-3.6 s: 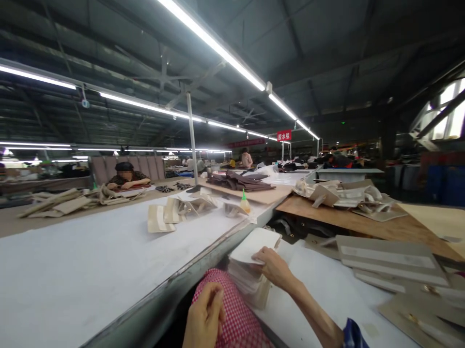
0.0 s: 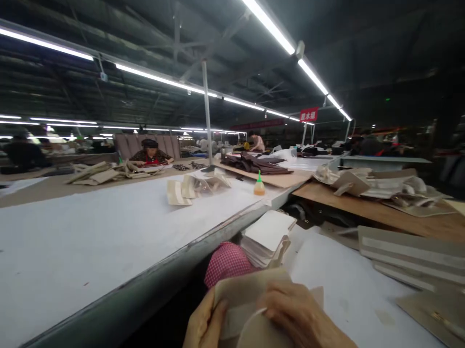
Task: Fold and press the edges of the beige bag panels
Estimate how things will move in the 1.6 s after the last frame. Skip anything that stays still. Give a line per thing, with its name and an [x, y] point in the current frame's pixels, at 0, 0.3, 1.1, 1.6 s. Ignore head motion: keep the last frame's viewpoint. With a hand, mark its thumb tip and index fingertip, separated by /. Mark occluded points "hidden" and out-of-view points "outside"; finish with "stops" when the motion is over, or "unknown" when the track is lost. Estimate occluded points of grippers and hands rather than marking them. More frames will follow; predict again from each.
beige bag panel: [251, 307] [243, 325] [244, 329] [244, 332]
left hand: [229, 293]/[237, 283] [226, 305]/[236, 282] unknown
right hand: [269, 317]/[261, 324] [243, 311]/[233, 302] unknown

